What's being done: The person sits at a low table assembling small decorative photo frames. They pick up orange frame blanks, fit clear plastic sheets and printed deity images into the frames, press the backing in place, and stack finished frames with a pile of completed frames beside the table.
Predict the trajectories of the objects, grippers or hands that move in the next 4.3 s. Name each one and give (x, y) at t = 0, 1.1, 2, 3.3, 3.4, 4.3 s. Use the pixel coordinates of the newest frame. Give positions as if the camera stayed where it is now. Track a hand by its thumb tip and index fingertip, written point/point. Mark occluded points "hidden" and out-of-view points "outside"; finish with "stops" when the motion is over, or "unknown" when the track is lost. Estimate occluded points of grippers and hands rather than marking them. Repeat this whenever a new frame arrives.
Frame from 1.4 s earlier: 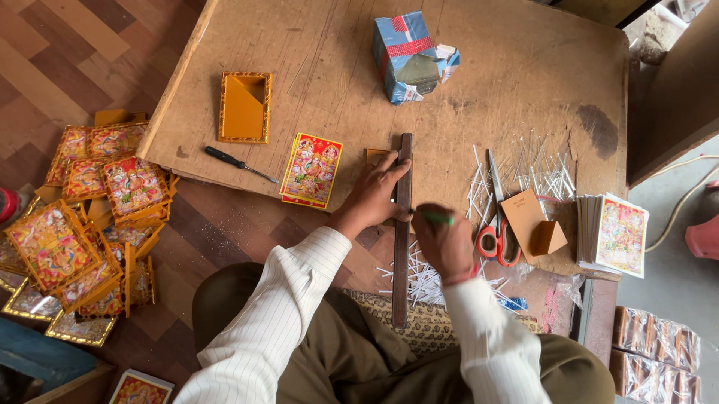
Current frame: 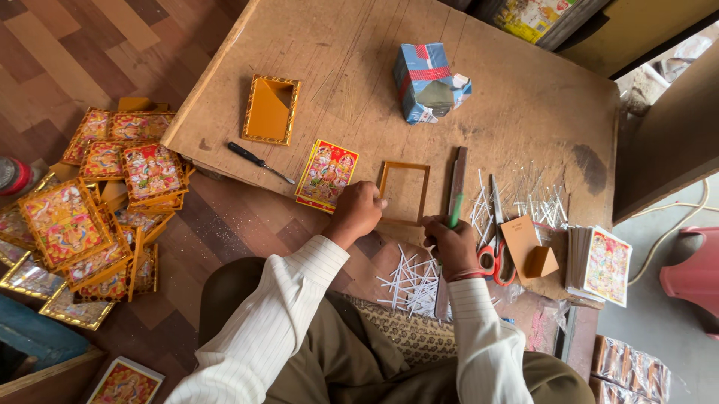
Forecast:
orange rectangular frame: (403, 193) (441, 210) (438, 205) (422, 247) (418, 245) (395, 216)
green-handled cutter: (455, 213) (487, 235) (468, 238) (452, 269) (457, 277) (373, 343)
clear plastic sheet: (401, 228) (436, 213) (432, 207) (422, 246) (418, 244) (397, 219)
left hand: (385, 200)/(375, 194) (420, 219)/(423, 211) (409, 213)/(409, 213) (396, 250)/(392, 237) (390, 244)/(389, 233) (353, 219)/(341, 191)
right hand: (429, 222)/(426, 224) (452, 227)/(448, 227) (434, 235)/(431, 235) (421, 255)/(426, 254) (433, 260)/(428, 259) (388, 321)/(395, 309)

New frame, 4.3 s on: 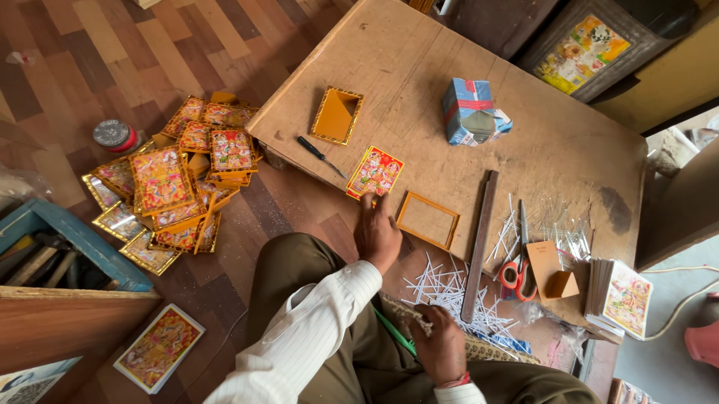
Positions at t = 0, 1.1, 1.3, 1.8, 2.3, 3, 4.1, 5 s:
deity print with white back: (376, 175) (380, 169) (414, 192) (438, 226) (435, 224) (438, 224) (421, 222) (428, 219)
orange backing board with stand: (548, 270) (548, 270) (548, 270) (548, 270) (548, 270) (548, 270) (551, 273) (452, 222)
left hand: (391, 221)/(385, 195) (366, 178)/(366, 175) (408, 220)/(404, 214) (394, 206)/(394, 206) (406, 223)/(404, 213) (407, 219)/(409, 211) (401, 218)/(398, 209) (414, 211)/(417, 210)
right hand: (411, 318)/(419, 309) (471, 272)/(487, 267) (450, 272)/(450, 264) (463, 233)/(463, 231) (449, 232)/(463, 223) (461, 243)/(457, 245) (562, 282)/(577, 272) (460, 234)/(469, 217)

